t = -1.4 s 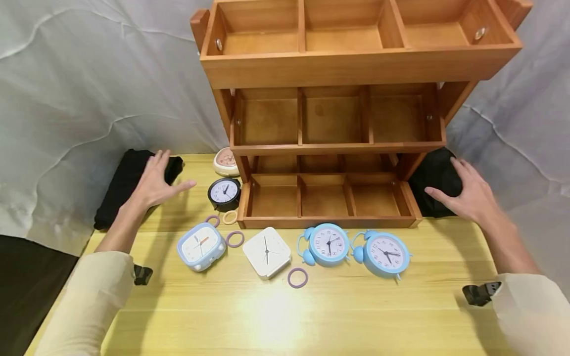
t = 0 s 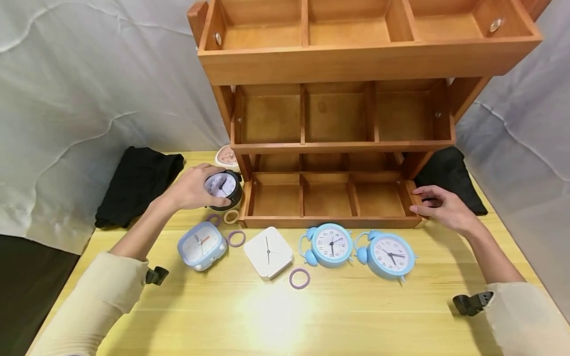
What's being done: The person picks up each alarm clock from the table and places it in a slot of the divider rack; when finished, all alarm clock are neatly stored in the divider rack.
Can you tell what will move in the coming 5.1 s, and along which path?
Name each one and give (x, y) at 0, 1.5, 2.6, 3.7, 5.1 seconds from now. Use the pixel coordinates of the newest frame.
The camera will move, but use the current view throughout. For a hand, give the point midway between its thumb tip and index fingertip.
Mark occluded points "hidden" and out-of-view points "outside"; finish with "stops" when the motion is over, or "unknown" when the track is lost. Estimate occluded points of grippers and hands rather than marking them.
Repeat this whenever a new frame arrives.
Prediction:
black round alarm clock: (222, 188) (283, 194) (275, 197) stops
blue twin-bell alarm clock: (331, 244) (331, 244) (333, 244) (338, 242) (334, 194)
left hand: (229, 186) (289, 196) (333, 239) (341, 245) (341, 194)

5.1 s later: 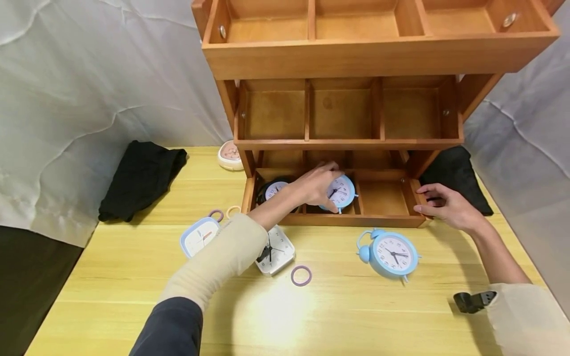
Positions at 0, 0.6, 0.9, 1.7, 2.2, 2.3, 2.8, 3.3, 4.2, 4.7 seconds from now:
blue twin-bell alarm clock: (393, 254) (393, 254) (393, 254) (393, 254) (393, 254) (393, 254) (395, 255) (398, 253) (400, 190) (398, 195)
left hand: (344, 193) (342, 193) (339, 195) (287, 204) (292, 242) (311, 247) (395, 257) (400, 254) (401, 194) (401, 202)

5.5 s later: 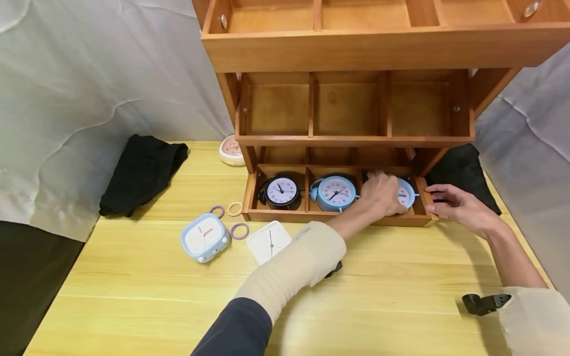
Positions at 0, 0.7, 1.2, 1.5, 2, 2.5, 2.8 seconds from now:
white square alarm clock: (268, 241) (268, 241) (275, 246) (275, 246) (277, 230) (281, 115) (278, 102)
left hand: (402, 207) (367, 204) (278, 245) (278, 247) (281, 225) (288, 118) (287, 104)

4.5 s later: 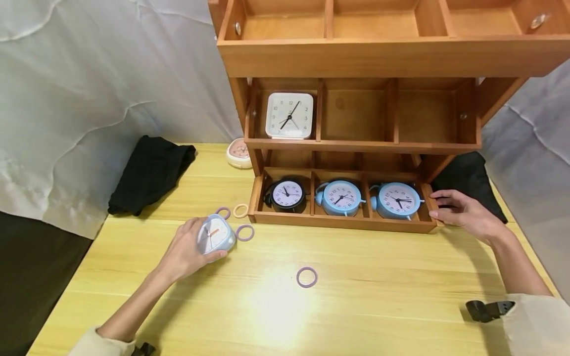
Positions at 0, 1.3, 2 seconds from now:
light blue square alarm clock: (214, 236) (365, 120) (360, 114)
left hand: (218, 235) (371, 123) (368, 109)

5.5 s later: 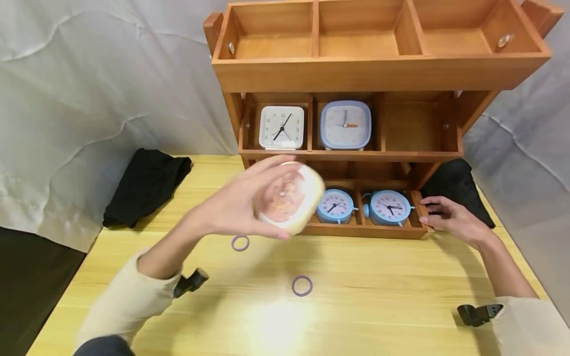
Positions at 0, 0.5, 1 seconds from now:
cream alarm clock with pink face: (289, 198) (416, 154) (424, 119)
left hand: (298, 201) (423, 164) (436, 127)

